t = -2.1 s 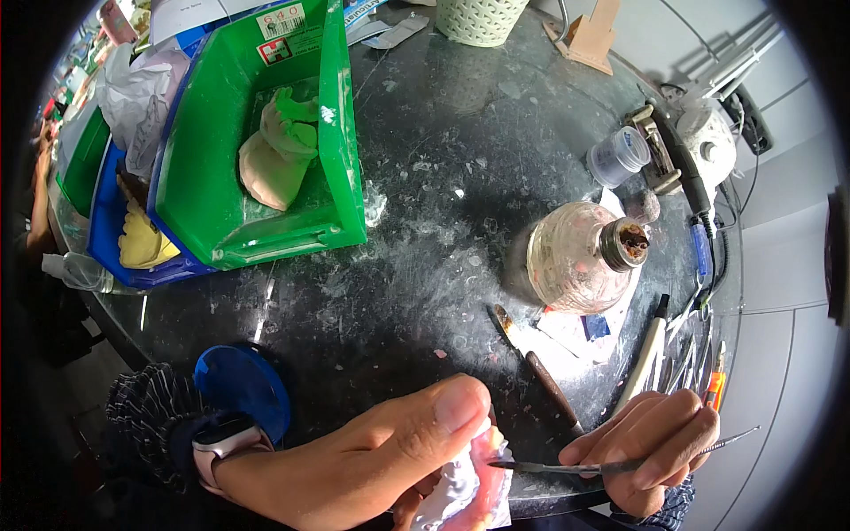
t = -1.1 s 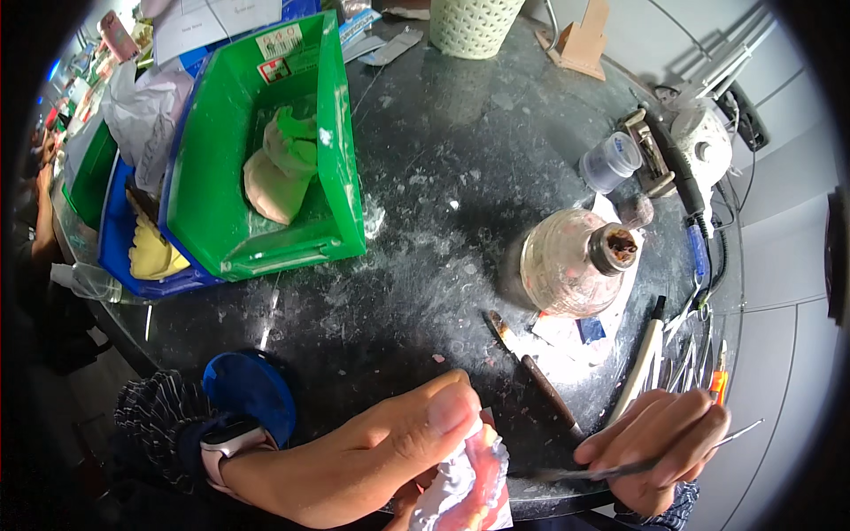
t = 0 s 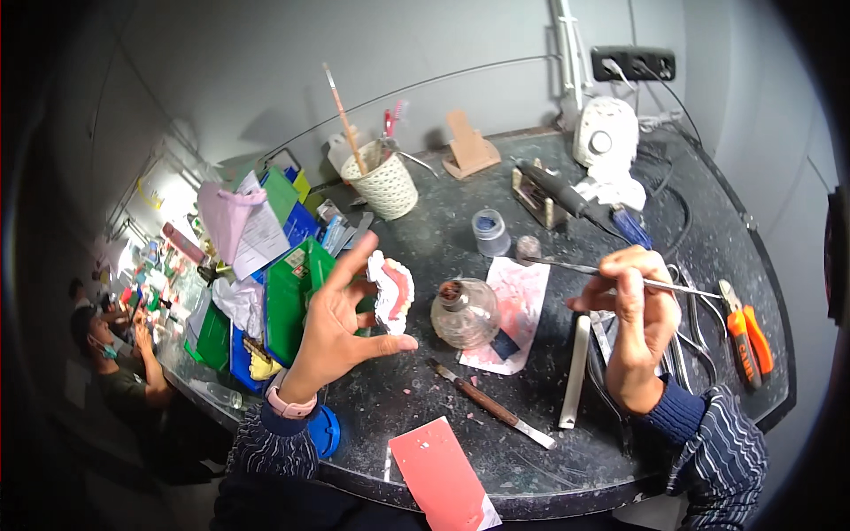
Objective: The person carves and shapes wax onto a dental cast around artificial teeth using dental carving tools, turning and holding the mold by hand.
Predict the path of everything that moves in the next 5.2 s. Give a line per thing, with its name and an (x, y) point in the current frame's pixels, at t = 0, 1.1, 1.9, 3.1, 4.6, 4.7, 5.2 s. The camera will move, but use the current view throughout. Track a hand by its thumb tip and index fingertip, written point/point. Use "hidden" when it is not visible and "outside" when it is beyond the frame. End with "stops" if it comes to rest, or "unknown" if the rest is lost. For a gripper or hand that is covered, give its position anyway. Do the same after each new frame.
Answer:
white dental cast with pink wax and teeth: (390, 292) (414, 299) (374, 379) (384, 395) (365, 357) (362, 365) (418, 400)
thin double-ended metal wax spatula: (624, 277) (627, 280) (589, 313) (474, 438) (593, 310) (590, 331) (560, 298)
left hand: (412, 343)/(370, 234) (430, 355)/(306, 214) (351, 399)/(400, 361) (391, 444)/(391, 365) (305, 380)/(395, 331) (327, 431)/(375, 321) (447, 467)/(392, 367)
right hand: (631, 271)/(606, 270) (619, 269)/(598, 270) (553, 322)/(554, 307) (460, 455)/(466, 420) (569, 299)/(563, 295) (576, 306)/(566, 293) (465, 451)/(441, 430)

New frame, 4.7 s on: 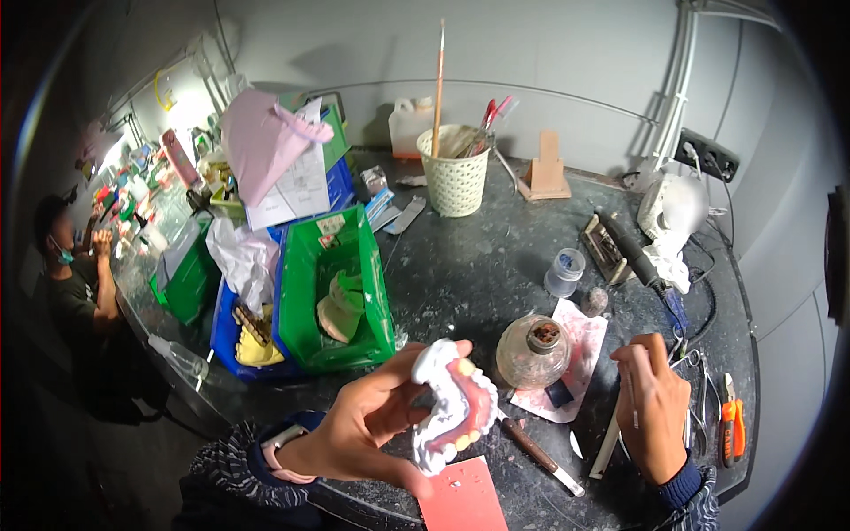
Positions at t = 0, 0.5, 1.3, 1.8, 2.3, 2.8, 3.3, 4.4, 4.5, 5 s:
white dental cast with pink wax and teeth: (453, 405) (497, 447) (474, 366) (515, 308) (532, 306) (530, 302) (461, 387) (471, 449) (472, 450) (464, 446)
thin double-ended metal wax spatula: (632, 392) (611, 355) stops
left hand: (420, 495)/(454, 344) (516, 516)/(492, 413) (445, 434)/(460, 311) (503, 371)/(491, 171) (520, 365)/(518, 171) (520, 358)/(509, 174) (466, 449)/(445, 338) (424, 522)/(454, 395) (420, 520)/(456, 397) (424, 494)/(446, 397)
right hand: (634, 368)/(631, 355) (519, 496)/(518, 480) (558, 475)/(554, 469) (544, 492)/(529, 484) (536, 492)/(543, 483) (544, 491)/(557, 478) (562, 459)/(561, 445) (566, 453)/(568, 433) stops

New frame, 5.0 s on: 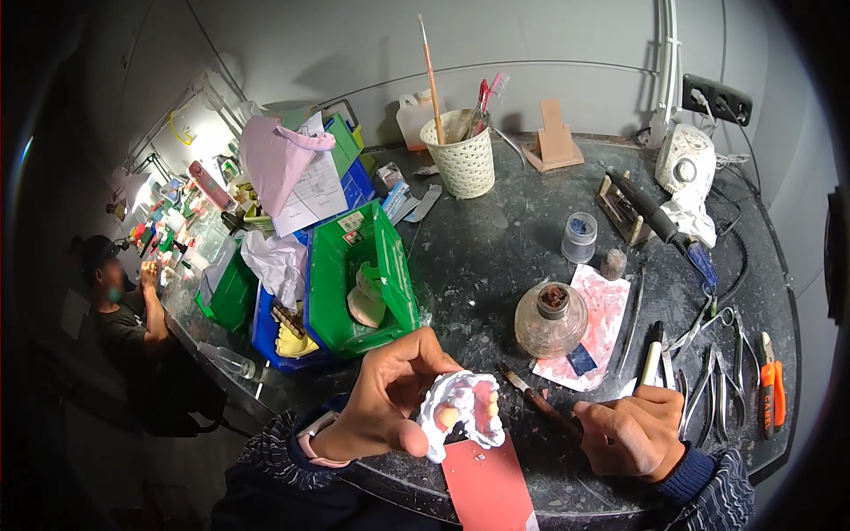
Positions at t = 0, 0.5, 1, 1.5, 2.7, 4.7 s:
white dental cast with pink wax and teeth: (461, 413) (455, 394) (456, 412) (464, 439) (473, 457) (467, 439)
thin double-ended metal wax spatula: (635, 319) (635, 319) (635, 319) (639, 320) (573, 527) (644, 446)
left hand: (409, 453)/(452, 368) (406, 364)/(461, 373) (445, 397)/(489, 404) (484, 461)/(491, 429) (460, 492)/(498, 464) (490, 473)/(485, 443)
right hand: (589, 428)/(585, 401) (616, 406)/(611, 397) (668, 337)/(654, 328) (657, 328)/(636, 320) outside (608, 442)/(618, 423)

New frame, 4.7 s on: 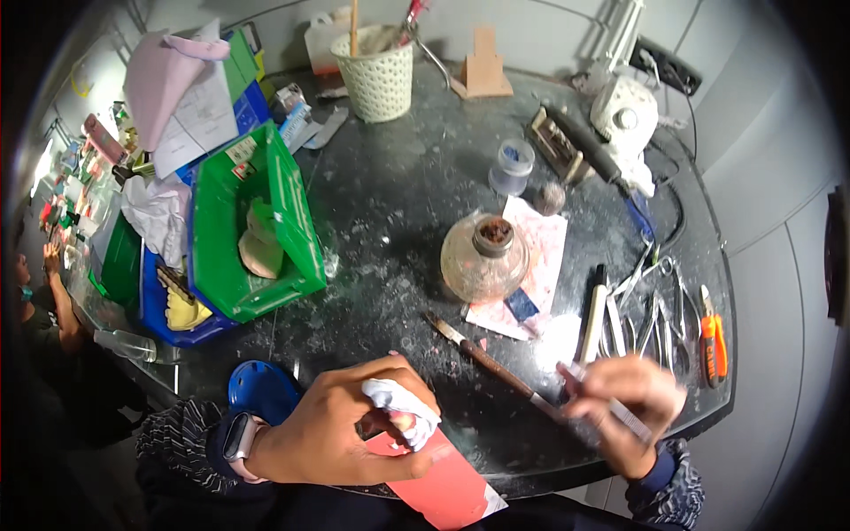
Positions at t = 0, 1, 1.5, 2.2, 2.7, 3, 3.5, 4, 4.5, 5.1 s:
white dental cast with pink wax and teeth: (401, 413) (408, 372) (454, 334) (381, 349) (413, 417) (409, 421) (414, 424) (410, 426) (422, 426) (406, 424)
thin double-ended metal wax spatula: (614, 405) (602, 236) (633, 234) (618, 247) (567, 411) (554, 427) (547, 432) (558, 434) (561, 443) (533, 460)
left hand: (437, 451)/(424, 416) (404, 390)/(413, 320) (421, 336)/(457, 326) (420, 403)/(388, 298) (435, 468)/(426, 360) (431, 480)/(423, 366) (433, 477)/(423, 366) (432, 478)/(421, 371) (433, 481)/(428, 376) (431, 470)/(423, 366)
right hand: (568, 401)/(580, 380) (612, 228)/(603, 231) (622, 217)/(606, 205) (609, 229)/(597, 223) (593, 425)/(602, 391) (578, 455)/(604, 396) (567, 470)/(605, 402) (553, 484)/(626, 388) (602, 472)/(622, 420) (553, 501)/(557, 470)

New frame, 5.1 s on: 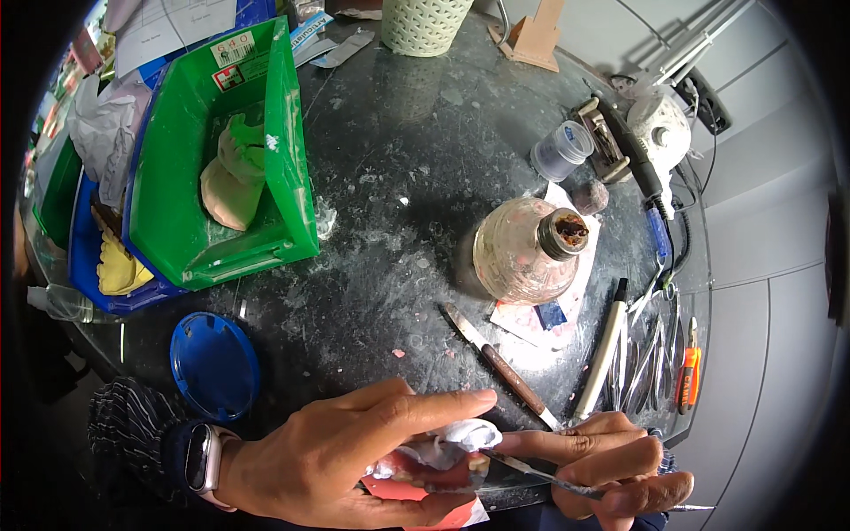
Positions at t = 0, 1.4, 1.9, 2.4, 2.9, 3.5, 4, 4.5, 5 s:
white dental cast with pink wax and teeth: (438, 451) (416, 441) (430, 464) (453, 505) (446, 514) (440, 525) (440, 522) (439, 513) (436, 521)
thin double-ended metal wax spatula: (595, 494) (511, 492) stops
flat metal carving knife: hidden (627, 363) (623, 358) (680, 437) (591, 513) (545, 523) (536, 521) (627, 472) (578, 525)
left hand: (457, 497)/(478, 387) (430, 485)/(449, 365) (448, 497)/(478, 381) (455, 530)/(517, 434) outside/(503, 469) (436, 510)/(486, 472) (449, 522)/(497, 472) outside/(488, 465) (436, 513)/(499, 463)
right hand: (603, 528)/(615, 501) (662, 373)/(662, 359) (626, 370)/(633, 374) (695, 411)/(692, 404) outside/(589, 527) outside/(523, 520) outside/(549, 525) (647, 478)/(654, 443) outside/(567, 520)

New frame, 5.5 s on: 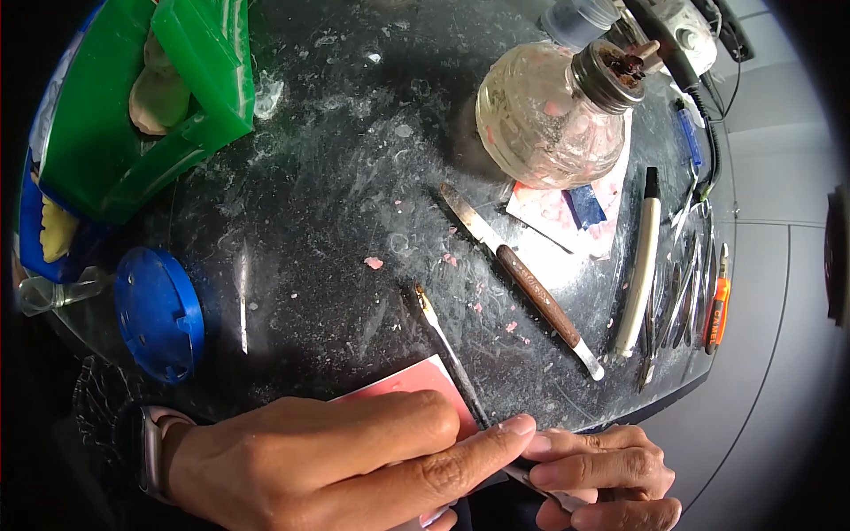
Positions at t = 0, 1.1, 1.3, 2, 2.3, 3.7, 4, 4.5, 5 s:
white dental cast with pink wax and teeth: (428, 518) (449, 494) (444, 494) (454, 509) (440, 497) (434, 504) (424, 504) (417, 516) (409, 514)
flat metal carving knife: (571, 500) (625, 497) (578, 514) (561, 518) (548, 514) (599, 508) (620, 487) (620, 492) (631, 478)
left hand: (456, 466)/(524, 427) (449, 530)/(512, 441) (440, 518)/(492, 442) outside/(487, 430) outside/(464, 423) outside/(491, 456) (457, 517)/(512, 443) (431, 488)/(511, 451) (450, 515)/(513, 443)
right hand: (525, 507)/(577, 510) (615, 509)/(658, 469) outside/(607, 525) outside (549, 530)/(549, 514) (550, 518)/(621, 500) (606, 500)/(643, 464) (599, 505)/(641, 481) (571, 500)/(634, 460)

